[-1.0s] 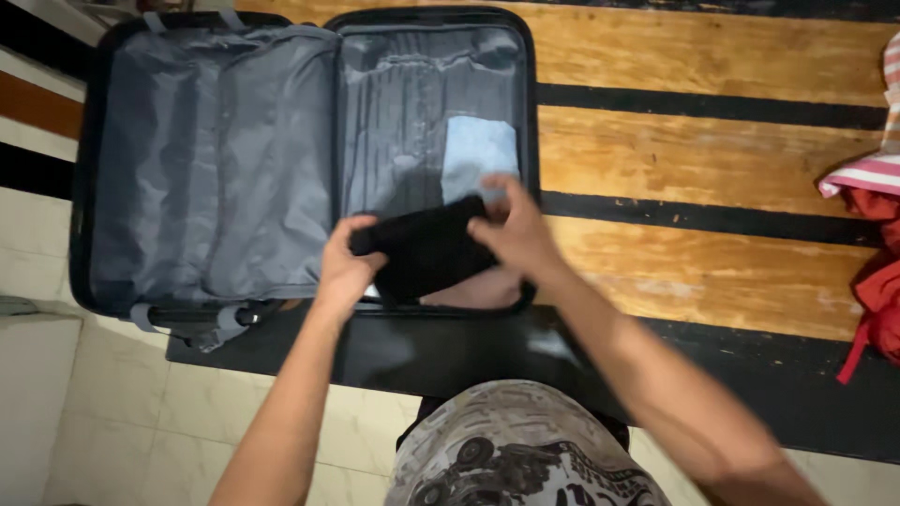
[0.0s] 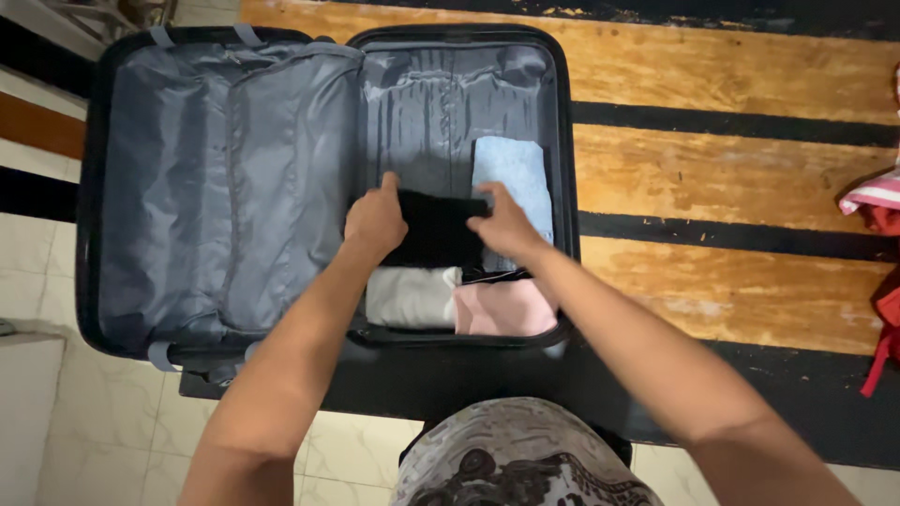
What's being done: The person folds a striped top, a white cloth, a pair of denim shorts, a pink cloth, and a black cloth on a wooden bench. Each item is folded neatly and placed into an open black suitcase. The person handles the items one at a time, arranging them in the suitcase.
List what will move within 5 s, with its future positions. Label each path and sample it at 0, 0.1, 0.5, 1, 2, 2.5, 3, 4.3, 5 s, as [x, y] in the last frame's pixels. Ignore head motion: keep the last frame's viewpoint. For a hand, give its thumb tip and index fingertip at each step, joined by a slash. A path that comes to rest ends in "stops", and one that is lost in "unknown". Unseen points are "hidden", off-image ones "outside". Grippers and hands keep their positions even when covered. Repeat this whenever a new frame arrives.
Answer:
folded black cloth: [435, 231] [430, 234] [422, 239] [415, 234] [426, 234] stops
open black suitcase: [345, 190] [345, 190] [345, 190] [345, 190] [337, 185] [341, 178] [352, 187] [329, 212] [329, 212]
left hand: [392, 219]/[389, 187] [391, 223]/[386, 190] [389, 233]/[376, 201] [403, 271]/[412, 240] [310, 249]/[287, 230] [261, 275]/[217, 264] [274, 287]/[230, 267] [327, 207]/[325, 183] [884, 212]/outside
right hand: [471, 219]/[480, 185] [459, 227]/[473, 193] [455, 236]/[467, 191] [452, 287]/[448, 261] [517, 304]/[500, 289] [504, 305]/[493, 284] [406, 352]/[371, 314] [510, 299]/[502, 282] [778, 346]/[775, 331]

